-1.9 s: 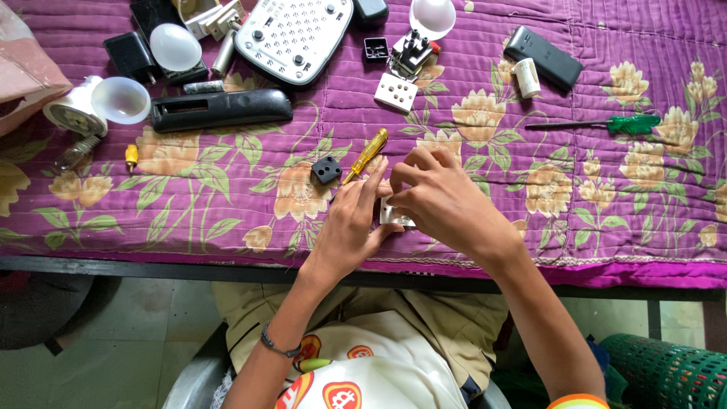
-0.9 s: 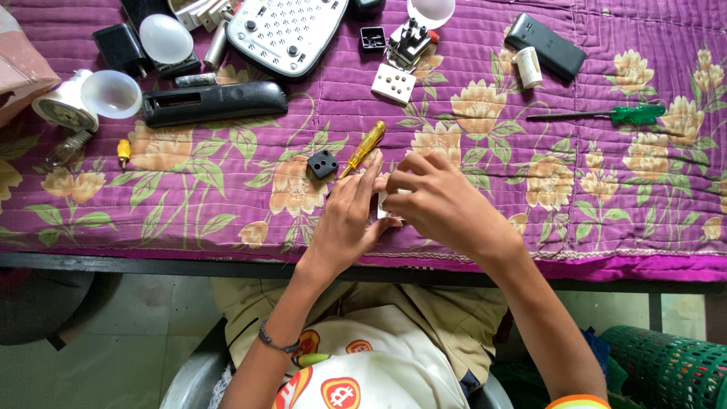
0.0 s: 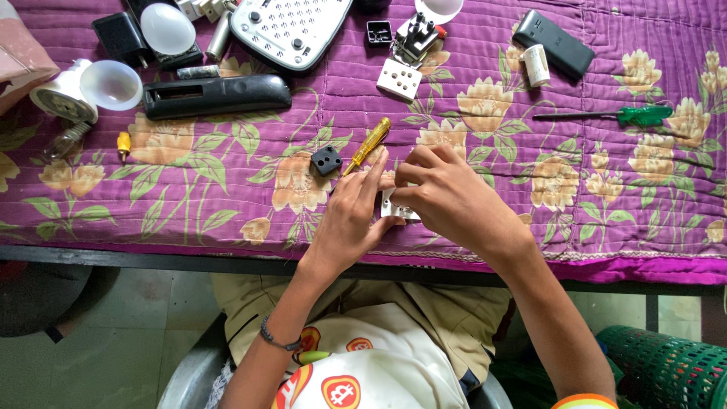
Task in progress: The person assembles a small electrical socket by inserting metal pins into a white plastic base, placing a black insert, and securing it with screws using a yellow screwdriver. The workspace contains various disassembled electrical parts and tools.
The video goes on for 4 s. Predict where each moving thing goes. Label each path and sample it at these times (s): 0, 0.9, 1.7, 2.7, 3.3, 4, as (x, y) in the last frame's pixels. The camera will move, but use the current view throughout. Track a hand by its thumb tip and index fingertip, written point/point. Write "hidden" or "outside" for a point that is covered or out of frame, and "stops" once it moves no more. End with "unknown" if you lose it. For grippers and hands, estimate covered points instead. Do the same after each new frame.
black socket insert: (326, 160) (326, 160) (326, 160) (326, 160) (326, 160) (351, 179)
left hand: (401, 222)/(382, 149) (405, 225)/(383, 148) (400, 221)/(385, 150) (405, 223)/(386, 151) (377, 205)/(366, 163) (346, 198)/(343, 160)
right hand: (412, 208)/(398, 204) (412, 214)/(406, 205) (402, 212)/(396, 202) (469, 154)/(471, 146) (475, 136)/(477, 130) (481, 135)/(485, 130)

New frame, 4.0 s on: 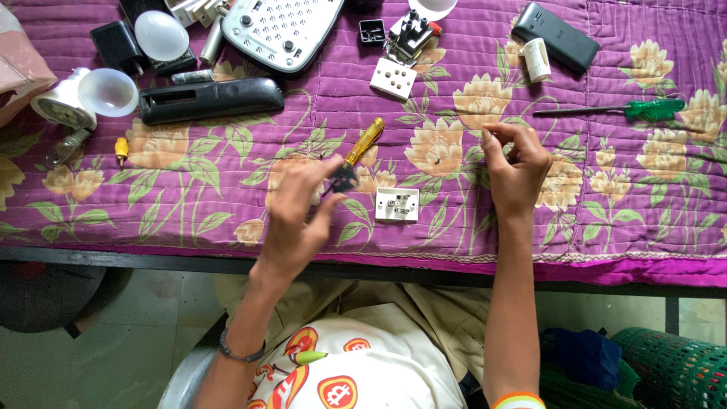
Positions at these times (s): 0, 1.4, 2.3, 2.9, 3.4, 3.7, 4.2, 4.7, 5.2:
white plastic socket base: (398, 204) (398, 206) (395, 204) (397, 205) (395, 206) (396, 206) (406, 220) stops
black socket insert: (343, 178) (411, 207) (399, 203) (396, 204) (394, 205) (395, 206) (404, 220) stops
left hand: (341, 198)/(336, 160) (402, 236)/(393, 176) (394, 223)/(392, 166) (392, 220)/(395, 187) (393, 222)/(392, 188) (394, 223)/(390, 189) (405, 236)/(394, 207) stops
right hand: (485, 132)/(488, 126) (412, 226)/(425, 203) (403, 223)/(412, 192) (401, 223)/(408, 193) (434, 195)/(442, 176) (441, 189)/(445, 173) (452, 190)/(453, 178) (520, 175)/(519, 156) (453, 189)/(491, 150)

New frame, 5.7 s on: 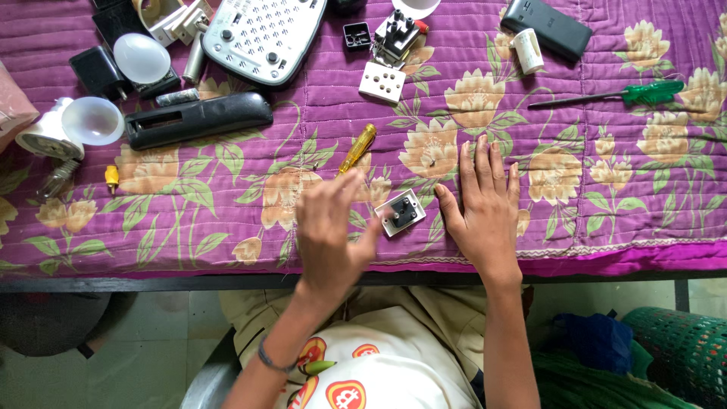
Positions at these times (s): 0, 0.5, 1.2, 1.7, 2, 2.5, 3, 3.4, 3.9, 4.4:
yellow screwdriver: (352, 157) (286, 132) (273, 153) (268, 159) stops
small metal screw: (433, 162) (433, 162) (436, 160) (433, 185) (424, 200) (400, 208) (399, 209) (401, 211) (402, 212) hidden
left hand: (392, 210)/(358, 172) (298, 134)/(285, 128) (285, 153)/(271, 136) (409, 227)/(395, 189) (406, 230)/(404, 195) (404, 229)/(402, 199) stops
right hand: (438, 187)/(466, 145) (440, 187)/(466, 146) (441, 164)/(446, 155) (439, 187)/(440, 179) (431, 208)/(435, 197) (413, 216)/(407, 208) (414, 217)/(405, 209) (413, 216)/(408, 206) (409, 216)/(409, 200) (406, 201)/(406, 184)

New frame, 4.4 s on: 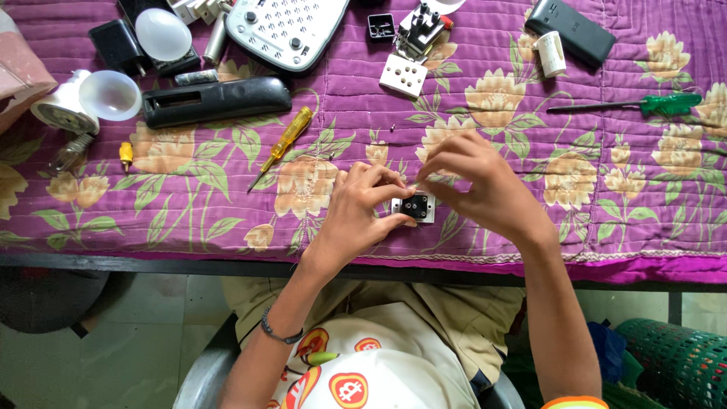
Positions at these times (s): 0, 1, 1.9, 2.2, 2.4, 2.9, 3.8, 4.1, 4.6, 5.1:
white plastic socket base: (413, 208) (413, 206) (421, 197) (423, 194) (422, 195) (420, 199) stops
yellow screwdriver: (282, 148) (282, 148) (278, 161) (289, 158) (315, 115) (532, 152) (473, 191) (470, 196) (457, 200) (462, 200)
left hand: (412, 226)/(410, 195) (413, 223)/(409, 192) (405, 209)/(385, 161) (402, 207)/(390, 178) (418, 210)/(413, 176) (416, 219)/(415, 186) (420, 220)/(418, 185) stops
right hand: (417, 195)/(418, 178) (418, 209)/(423, 197) (302, 158)/(281, 139) (299, 140)/(282, 132) (322, 128)/(325, 101) (534, 164)/(538, 148) (461, 173)/(467, 172) (456, 180)/(463, 178) (434, 187)/(443, 184) (467, 198)/(448, 181)

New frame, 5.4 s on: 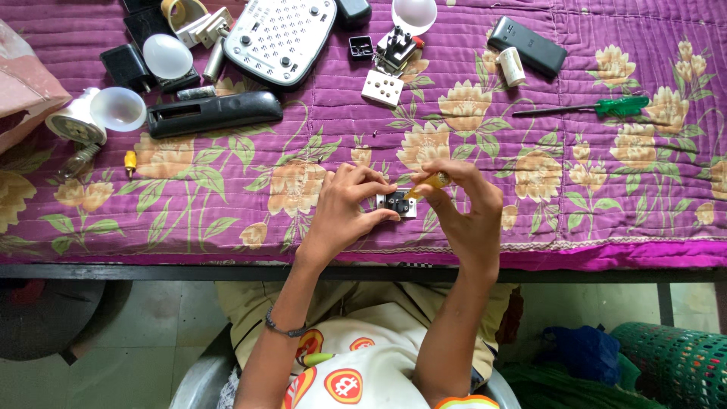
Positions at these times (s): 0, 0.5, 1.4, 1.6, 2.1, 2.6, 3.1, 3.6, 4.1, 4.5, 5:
yellow screwdriver: (426, 186) (434, 182) (433, 177) (426, 181) (414, 189) (432, 183) (434, 177) (426, 177) (413, 172) (428, 178) (431, 179)
right hand: (416, 188)/(431, 163) (417, 163)/(441, 155) (405, 170)/(433, 154) (411, 173)/(421, 150) (406, 183)/(419, 165) (412, 158)/(437, 157) (454, 168)/(449, 132) (431, 168)/(442, 135) (394, 166)/(422, 165) (419, 169)/(431, 154) (427, 170)/(437, 151)

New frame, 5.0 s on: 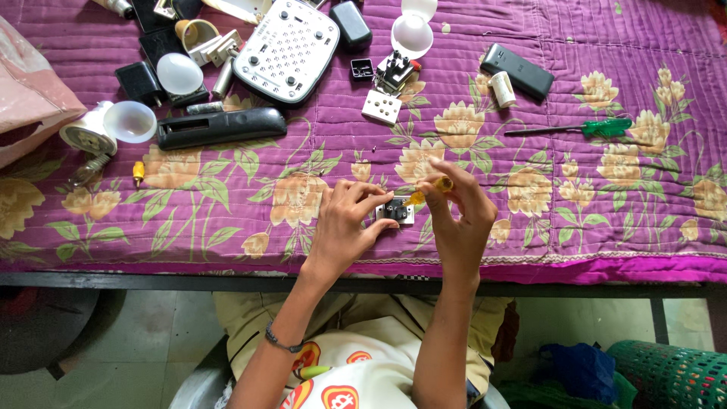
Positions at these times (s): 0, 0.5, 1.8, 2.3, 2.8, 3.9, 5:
right hand: (421, 184)/(431, 167) (430, 198)/(421, 167) (432, 192)/(427, 166) (415, 197)/(417, 175) (407, 202)/(442, 199) (414, 201)/(415, 169) (387, 184)/(438, 201)

